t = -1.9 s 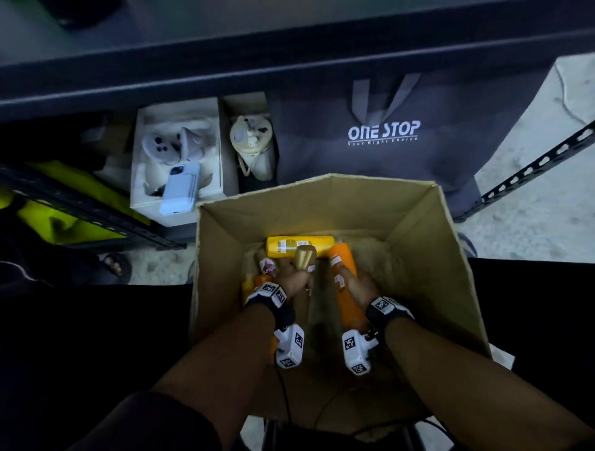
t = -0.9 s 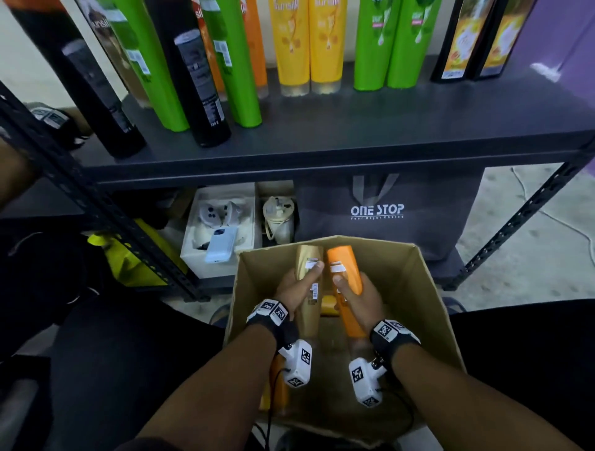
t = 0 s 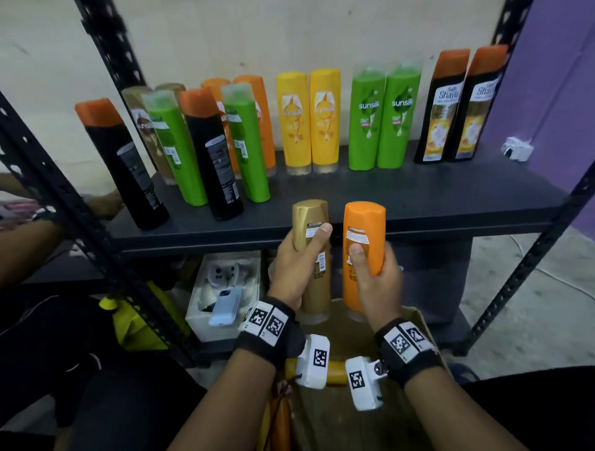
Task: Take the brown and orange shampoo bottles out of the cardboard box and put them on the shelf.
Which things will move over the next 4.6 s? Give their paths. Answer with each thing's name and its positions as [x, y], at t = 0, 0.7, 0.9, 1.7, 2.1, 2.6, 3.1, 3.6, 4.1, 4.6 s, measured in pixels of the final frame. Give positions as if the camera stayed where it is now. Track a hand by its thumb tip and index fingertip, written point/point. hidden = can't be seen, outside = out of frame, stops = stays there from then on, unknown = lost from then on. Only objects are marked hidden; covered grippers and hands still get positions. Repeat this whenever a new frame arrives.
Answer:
brown shampoo bottle: [312, 260] [294, 158] [292, 160] [292, 163] [293, 163] [293, 154] [292, 144] stops
orange shampoo bottle: [363, 259] [361, 160] [354, 155] [342, 162] [342, 163] [337, 152] [329, 140] stops
left hand: [328, 227]/[326, 233] [310, 108]/[304, 115] [309, 111]/[301, 114] [303, 152]/[296, 149] [300, 176]/[283, 161] [303, 166]/[288, 160] [300, 155]/[284, 150] [302, 154]/[283, 148] [310, 174]/[276, 146] [299, 189]/[299, 180]
right hand: [355, 248]/[358, 247] [359, 132]/[361, 129] [353, 125]/[353, 126] [343, 167]/[345, 155] [337, 182]/[357, 157] [333, 169]/[346, 153] [325, 156]/[342, 144] [325, 155]/[342, 144] [330, 175]/[347, 159] [341, 209]/[333, 207]

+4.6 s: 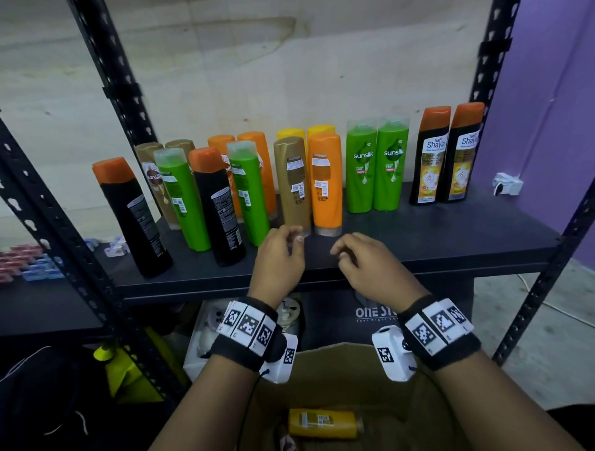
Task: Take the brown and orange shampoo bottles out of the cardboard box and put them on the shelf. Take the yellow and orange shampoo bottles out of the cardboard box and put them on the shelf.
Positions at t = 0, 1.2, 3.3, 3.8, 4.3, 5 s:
yellow shampoo bottle: hidden outside outside outside outside [338, 450]
orange shampoo bottle: hidden outside outside outside [342, 446] [364, 426]
left hand: [300, 236]/[300, 227] [301, 427]/[295, 439] unknown
right hand: [341, 254]/[334, 253] outside outside/[329, 448] outside [338, 426]/[350, 419] [352, 436]/[367, 422]

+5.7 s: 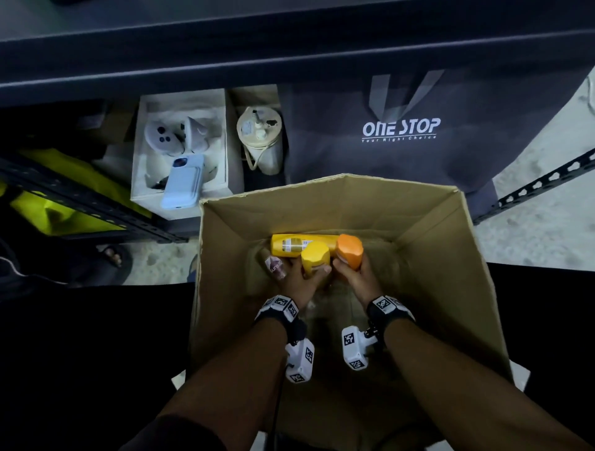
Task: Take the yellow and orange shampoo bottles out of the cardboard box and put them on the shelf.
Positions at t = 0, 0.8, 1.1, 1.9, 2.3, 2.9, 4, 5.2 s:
yellow shampoo bottle: [316, 260] [311, 272] [303, 256] [332, 189] [353, 78] hidden hidden outside
orange shampoo bottle: [349, 254] [345, 276] [352, 265] [436, 196] [576, 88] hidden hidden outside
left hand: [329, 265]/[311, 252] [322, 247]/[319, 247] [316, 226]/[314, 228] [367, 131]/[347, 133] outside unknown
right hand: [333, 263]/[345, 249] [339, 248]/[334, 258] [343, 237]/[341, 243] [450, 142]/[409, 141] outside/[520, 24] unknown

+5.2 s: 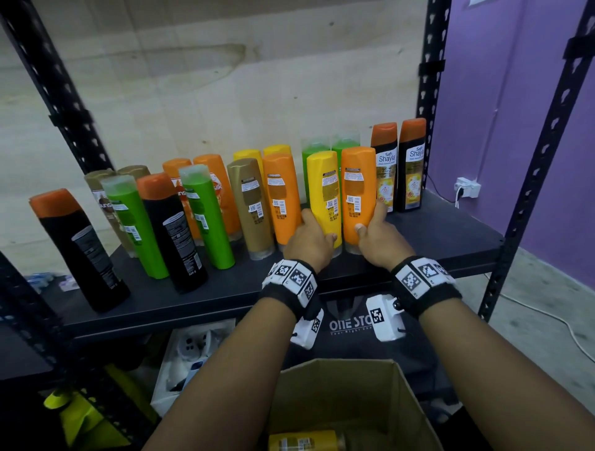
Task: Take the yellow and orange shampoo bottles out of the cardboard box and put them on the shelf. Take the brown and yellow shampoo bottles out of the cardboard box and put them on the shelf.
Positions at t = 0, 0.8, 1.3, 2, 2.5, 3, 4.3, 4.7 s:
yellow shampoo bottle: [325, 201] [325, 194] [322, 190] [322, 189] [323, 200] stops
left hand: [335, 233]/[314, 219] [334, 221]/[308, 205] [332, 215]/[308, 206] [329, 216]/[316, 206] [330, 247]/[326, 255] [295, 349]/[292, 363] outside outside
right hand: [359, 225]/[373, 203] [351, 212]/[368, 189] [348, 208]/[366, 188] [351, 214]/[362, 196] [354, 252]/[354, 258] [320, 340]/[321, 350] outside outside/[306, 432]

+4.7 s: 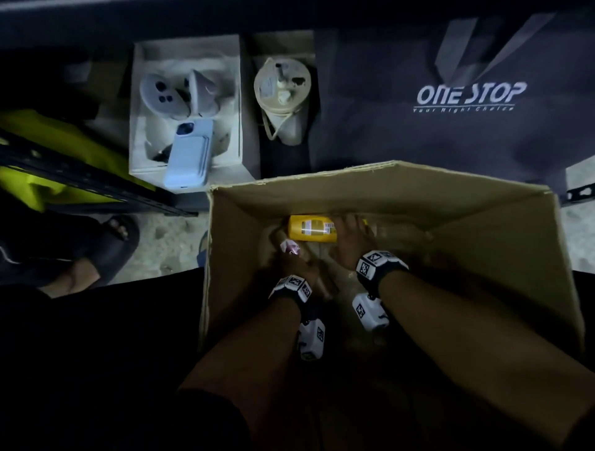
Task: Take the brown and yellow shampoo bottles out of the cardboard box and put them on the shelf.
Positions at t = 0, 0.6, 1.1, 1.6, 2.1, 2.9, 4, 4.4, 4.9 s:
brown shampoo bottle: [301, 260] [299, 258] [298, 255] [317, 262] [329, 253] [406, 189] hidden hidden hidden
yellow shampoo bottle: [325, 229] [330, 241] [343, 251] [359, 272] [387, 276] [585, 223] hidden hidden hidden
left hand: [317, 257]/[287, 242] [318, 258]/[284, 256] [313, 262]/[279, 249] [324, 263]/[325, 262] [353, 244]/[334, 242] [532, 166]/[480, 118] unknown
right hand: [330, 252]/[333, 218] [335, 261]/[346, 236] [337, 264]/[350, 243] [343, 259]/[359, 257] [372, 252]/[373, 265] [583, 177]/[545, 162] unknown

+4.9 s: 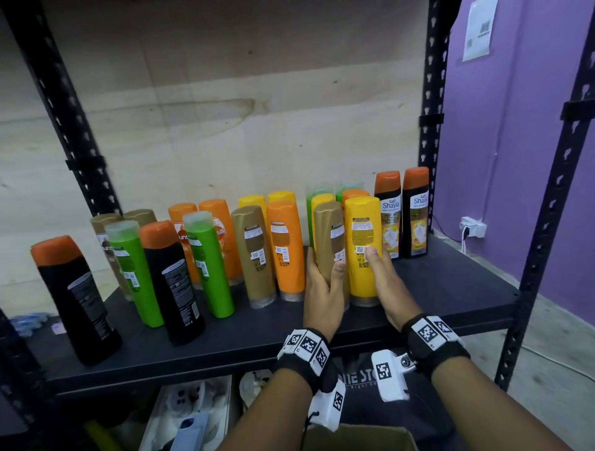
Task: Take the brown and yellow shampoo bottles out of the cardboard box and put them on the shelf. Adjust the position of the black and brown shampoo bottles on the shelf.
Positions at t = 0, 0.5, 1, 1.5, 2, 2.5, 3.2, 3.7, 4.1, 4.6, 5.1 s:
black bottle with orange cap: [76, 299] [76, 299] [76, 299] [76, 299] [76, 299] [76, 299] [76, 299] [80, 295] [86, 295] [108, 293] [192, 278]
black bottle with orange cap: [173, 282] [173, 282] [173, 282] [173, 282] [173, 282] [173, 282] [173, 282] [176, 279] [180, 278] [199, 279] [251, 273]
left hand: [341, 258]/[318, 240] [338, 262]/[321, 250] [338, 261]/[327, 253] [339, 261]/[323, 254] [335, 285]/[325, 277] [266, 290]/[260, 301] [129, 303]/[123, 306] [87, 298]/[41, 287] [98, 292]/[82, 291] [112, 284]/[108, 277] [208, 269]/[195, 256]
right hand: [369, 244]/[369, 232] [366, 257]/[363, 234] [367, 256]/[362, 237] [369, 257]/[366, 243] [374, 276]/[378, 269] [297, 280]/[300, 285] [180, 303]/[182, 303] [153, 296]/[186, 262] [153, 293]/[184, 265] [173, 298]/[190, 277] [227, 288]/[241, 266]

